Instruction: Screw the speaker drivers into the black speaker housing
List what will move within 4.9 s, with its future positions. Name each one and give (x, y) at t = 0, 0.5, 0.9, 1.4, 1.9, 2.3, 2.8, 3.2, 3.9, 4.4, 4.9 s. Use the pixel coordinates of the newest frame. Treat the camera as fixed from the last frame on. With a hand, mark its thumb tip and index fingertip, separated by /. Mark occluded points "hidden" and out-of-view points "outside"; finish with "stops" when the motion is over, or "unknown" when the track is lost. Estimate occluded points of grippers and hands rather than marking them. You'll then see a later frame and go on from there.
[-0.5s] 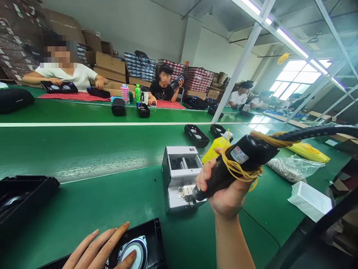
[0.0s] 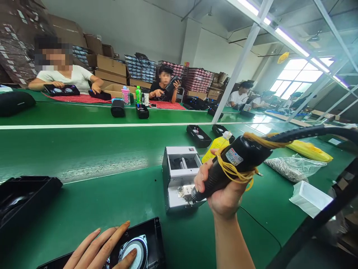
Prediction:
black electric screwdriver with yellow cord: (229, 167) (241, 185) (175, 185) (164, 184) (167, 182) (172, 182) (234, 185) (257, 190) (245, 192) (211, 188) (205, 191)
black speaker housing with two silver drivers: hidden (106, 268) outside outside outside outside outside outside outside outside outside
right hand: (255, 174)/(211, 154) (296, 190)/(224, 155) (191, 186)/(157, 178) (177, 185)/(146, 204) (179, 179)/(150, 199) (187, 179)/(155, 188) (266, 192)/(208, 171) (288, 192)/(234, 168) (273, 197)/(225, 175) (236, 189)/(196, 168) (232, 193)/(187, 172)

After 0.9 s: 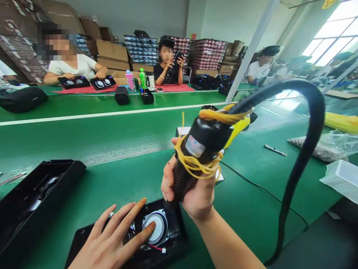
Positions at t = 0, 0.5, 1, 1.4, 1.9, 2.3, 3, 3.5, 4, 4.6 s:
black electric screwdriver with yellow cord: (193, 159) (179, 161) (182, 159) (188, 159) (276, 155) (312, 160) (298, 162) (243, 159) (234, 163) (235, 162)
left hand: (140, 259)/(153, 227) (142, 265)/(154, 227) (126, 258)/(154, 227) outside/(152, 226) (161, 208)/(162, 213) (160, 206)/(167, 209) (148, 223)/(151, 227) (156, 225)/(152, 231) (157, 226)/(155, 230) (157, 223)/(158, 231)
right hand: (214, 159)/(171, 154) (194, 161)/(161, 181) (195, 155)/(165, 177) (206, 154)/(170, 165) (337, 160)/(235, 141) outside/(274, 134) (348, 167)/(265, 141) (281, 159)/(221, 136) (274, 164)/(209, 142) (269, 165)/(207, 144)

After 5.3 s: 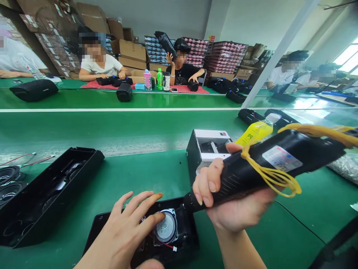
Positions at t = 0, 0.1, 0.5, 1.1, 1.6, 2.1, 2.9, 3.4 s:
black electric screwdriver with yellow cord: (260, 167) (245, 167) (270, 170) (291, 179) (289, 185) (288, 185) (283, 183) (229, 166)
left hand: (164, 268)/(163, 217) outside/(164, 220) (171, 212)/(170, 213) (170, 208)/(173, 217) (170, 225)/(167, 227) (169, 222)/(168, 229) (177, 243)/(172, 207) outside/(168, 220)
right hand: (294, 181)/(228, 148) (282, 180)/(219, 148) (319, 182)/(238, 146) outside/(274, 148) (344, 186)/(279, 158) (340, 183)/(276, 157) (331, 190)/(264, 155) (259, 178)/(205, 151)

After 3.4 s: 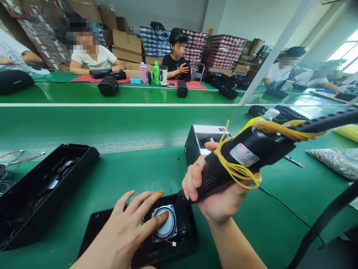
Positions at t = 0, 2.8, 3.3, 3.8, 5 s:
black electric screwdriver with yellow cord: (235, 162) (352, 145) (312, 142) (315, 160) (150, 163)
black speaker housing with two silver drivers: (140, 230) hidden hidden (145, 226) (148, 229)

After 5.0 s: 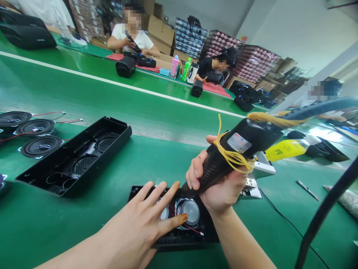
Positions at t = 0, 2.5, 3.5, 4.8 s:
black electric screwdriver with yellow cord: (228, 157) outside (256, 153) (252, 153)
black speaker housing with two silver drivers: (173, 214) (181, 217) (181, 219) (180, 223)
left hand: (141, 243)/(187, 217) (155, 219)/(161, 186) (164, 224)/(168, 188) (171, 229)/(169, 204)

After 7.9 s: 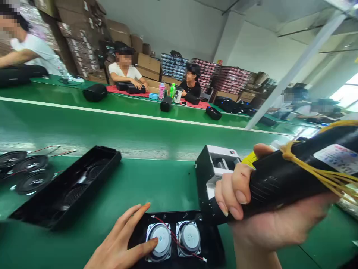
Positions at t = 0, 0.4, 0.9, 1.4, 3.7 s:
black electric screwdriver with yellow cord: (288, 179) (188, 176) (167, 180) (163, 183) (323, 177)
left hand: (138, 246)/(157, 234) outside/(157, 242) outside/(157, 243) outside/(158, 243) unknown
right hand: outside/(260, 148) (207, 187)/(167, 160) (175, 185)/(153, 165) (172, 186)/(151, 168) (352, 187)/(292, 157)

